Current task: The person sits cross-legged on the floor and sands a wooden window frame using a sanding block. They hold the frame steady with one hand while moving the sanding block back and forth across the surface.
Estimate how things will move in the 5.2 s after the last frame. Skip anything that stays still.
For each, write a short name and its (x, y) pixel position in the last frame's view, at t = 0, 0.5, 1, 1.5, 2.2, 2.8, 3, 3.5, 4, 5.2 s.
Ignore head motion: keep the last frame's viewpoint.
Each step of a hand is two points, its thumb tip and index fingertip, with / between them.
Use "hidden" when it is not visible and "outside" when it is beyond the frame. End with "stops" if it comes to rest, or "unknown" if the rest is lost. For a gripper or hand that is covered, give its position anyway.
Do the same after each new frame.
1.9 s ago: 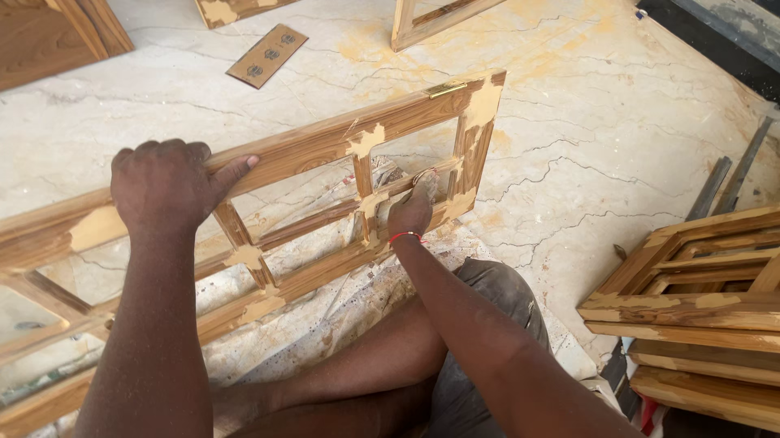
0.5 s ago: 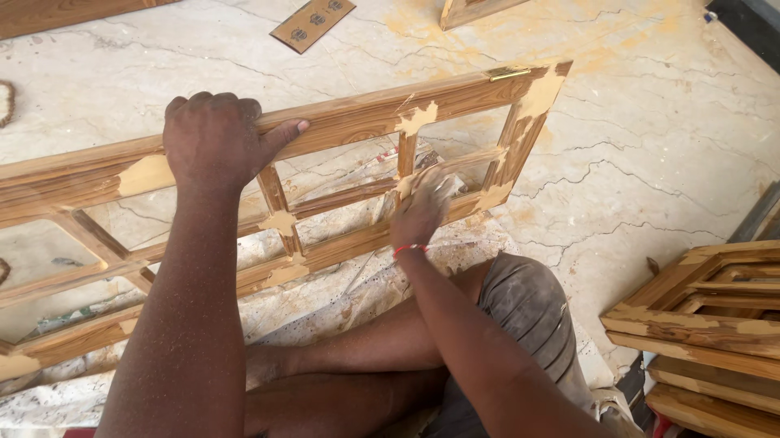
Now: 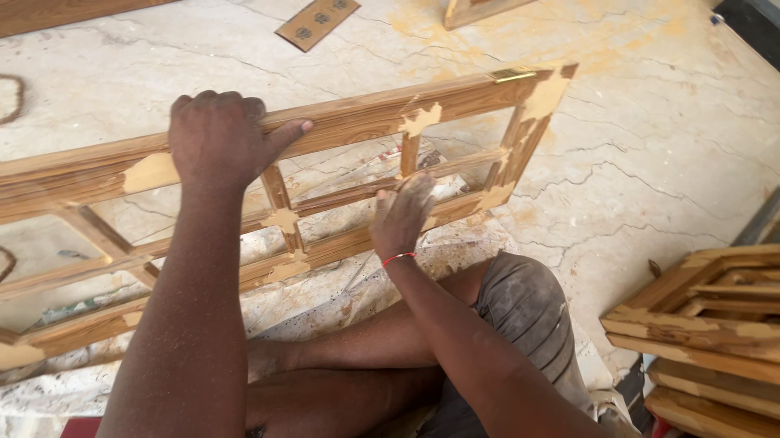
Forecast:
small sandpaper block: (414, 181) (386, 187) (400, 208) (401, 222) hidden hidden hidden (411, 168) (417, 152) hidden
right hand: (376, 193)/(421, 176) (356, 240)/(376, 191) (420, 233)/(396, 215) (417, 237)/(395, 223) (425, 229)/(407, 216) (426, 243)/(411, 238) (422, 215)/(405, 211) (415, 206)/(400, 187) (402, 199)/(405, 154) (410, 213)/(398, 179)

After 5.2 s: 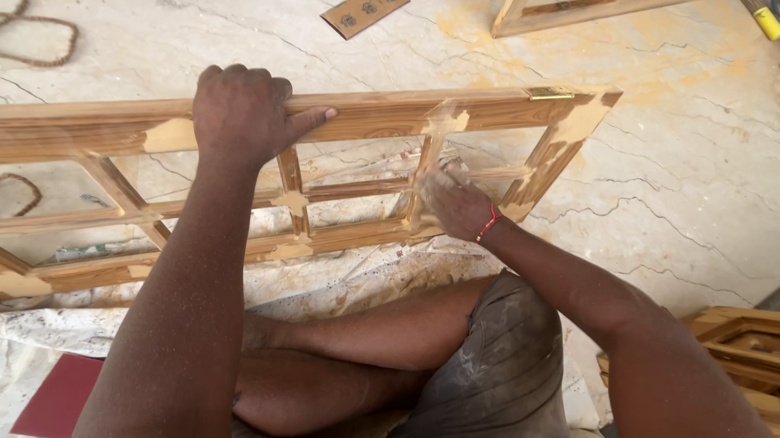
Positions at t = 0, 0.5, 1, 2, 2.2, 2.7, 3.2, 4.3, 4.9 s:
small sandpaper block: hidden hidden (415, 221) (423, 208) (424, 205) (425, 204) (428, 211) (436, 201) (439, 211)
left hand: (333, 123)/(270, 116) (339, 122)/(275, 111) (334, 133)/(273, 136) (350, 125)/(290, 115) (345, 125)/(284, 126) (347, 123)/(287, 122) (348, 125)/(288, 128) (350, 110)/(298, 108) (345, 106)/(294, 101)
right hand: (421, 215)/(414, 179) (430, 252)/(407, 229) (431, 238)/(410, 227) (449, 228)/(431, 222) (451, 223)/(426, 212) (453, 229)/(430, 219) (448, 232)/(420, 219) (425, 209)/(447, 202) (430, 212)/(443, 212)

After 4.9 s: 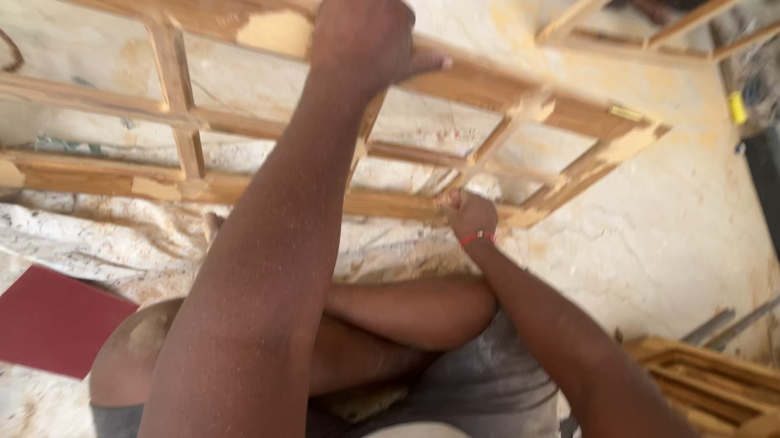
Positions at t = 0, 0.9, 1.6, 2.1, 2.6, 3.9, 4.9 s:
small sandpaper block: (452, 200) (446, 211) (451, 188) (453, 186) (451, 193) (427, 212) (449, 186)
left hand: (455, 68)/(394, 44) (444, 78)/(377, 55) (443, 77)/(375, 61) (450, 82)/(386, 58) (447, 94)/(383, 64) (443, 89)/(378, 62) (442, 84)/(380, 61)
right hand: (444, 198)/(455, 201) (434, 203)/(450, 212) (444, 181)/(448, 187) (448, 183)/(441, 194) (453, 187)/(440, 198) (448, 231)/(427, 206) (453, 200)/(452, 191)

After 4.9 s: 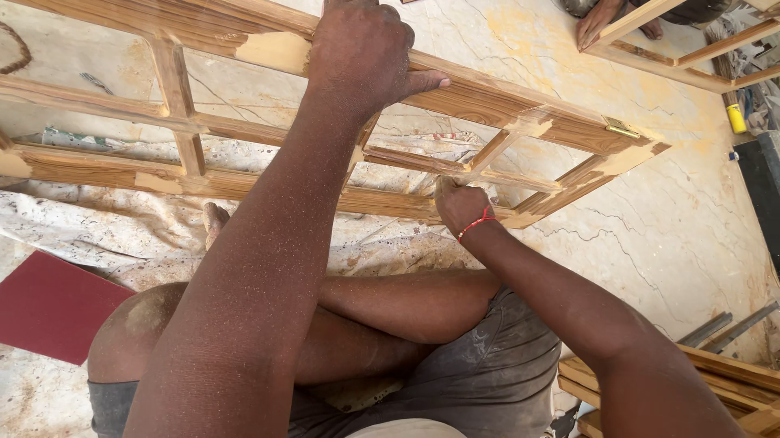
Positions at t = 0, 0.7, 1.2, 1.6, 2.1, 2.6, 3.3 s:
small sandpaper block: (446, 184) (438, 197) (443, 189) (447, 182) (429, 194) (411, 205) (409, 203)
left hand: (443, 84)/(380, 58) (444, 96)/(381, 63) (446, 90)/(379, 62) (447, 91)/(383, 61) (447, 95)/(390, 70) stops
right hand: (450, 198)/(450, 188) (454, 225)/(452, 215) (447, 217)/(448, 215) (454, 208)/(444, 187) (441, 219)/(435, 197) (419, 220)/(412, 191) (410, 214)/(409, 196)

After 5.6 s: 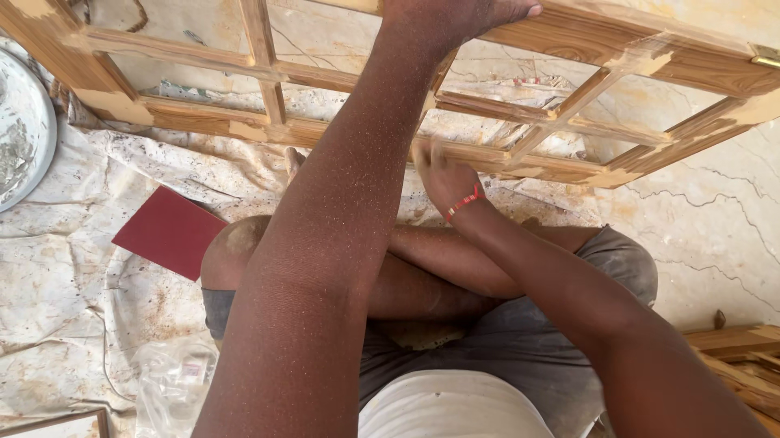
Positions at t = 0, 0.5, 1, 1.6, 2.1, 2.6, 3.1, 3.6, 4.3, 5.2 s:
small sandpaper block: hidden hidden (494, 150) (485, 149) (468, 167) (483, 143) (495, 124) (429, 121) (418, 130) (472, 140)
right hand: (437, 172)/(417, 146) (428, 162)/(421, 134) (498, 178)/(489, 146) (493, 175)/(487, 149) (478, 191)/(477, 163) (492, 143)/(489, 136) (489, 140)/(493, 141) (436, 126)/(436, 125) (429, 121)/(428, 122) (478, 138)/(475, 135)

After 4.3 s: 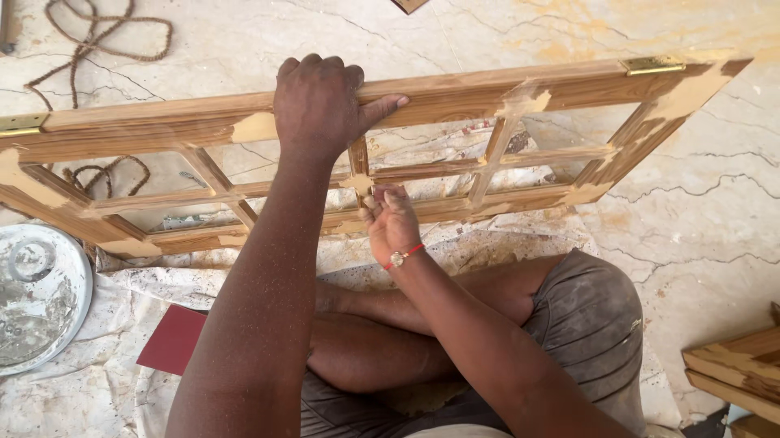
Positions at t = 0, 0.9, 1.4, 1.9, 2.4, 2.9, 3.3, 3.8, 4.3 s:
small sandpaper block: (386, 192) (446, 183) (430, 192) (384, 205) (395, 200) (370, 199) (370, 194) (377, 211) (371, 197)
right hand: (394, 181)/(394, 182) (452, 179)/(447, 178) (430, 183)/(428, 183) (387, 193)/(388, 191) (395, 209)/(393, 203) (368, 204)/(371, 183) (368, 216)/(377, 187) (371, 218)/(378, 189) (361, 230)/(376, 198)

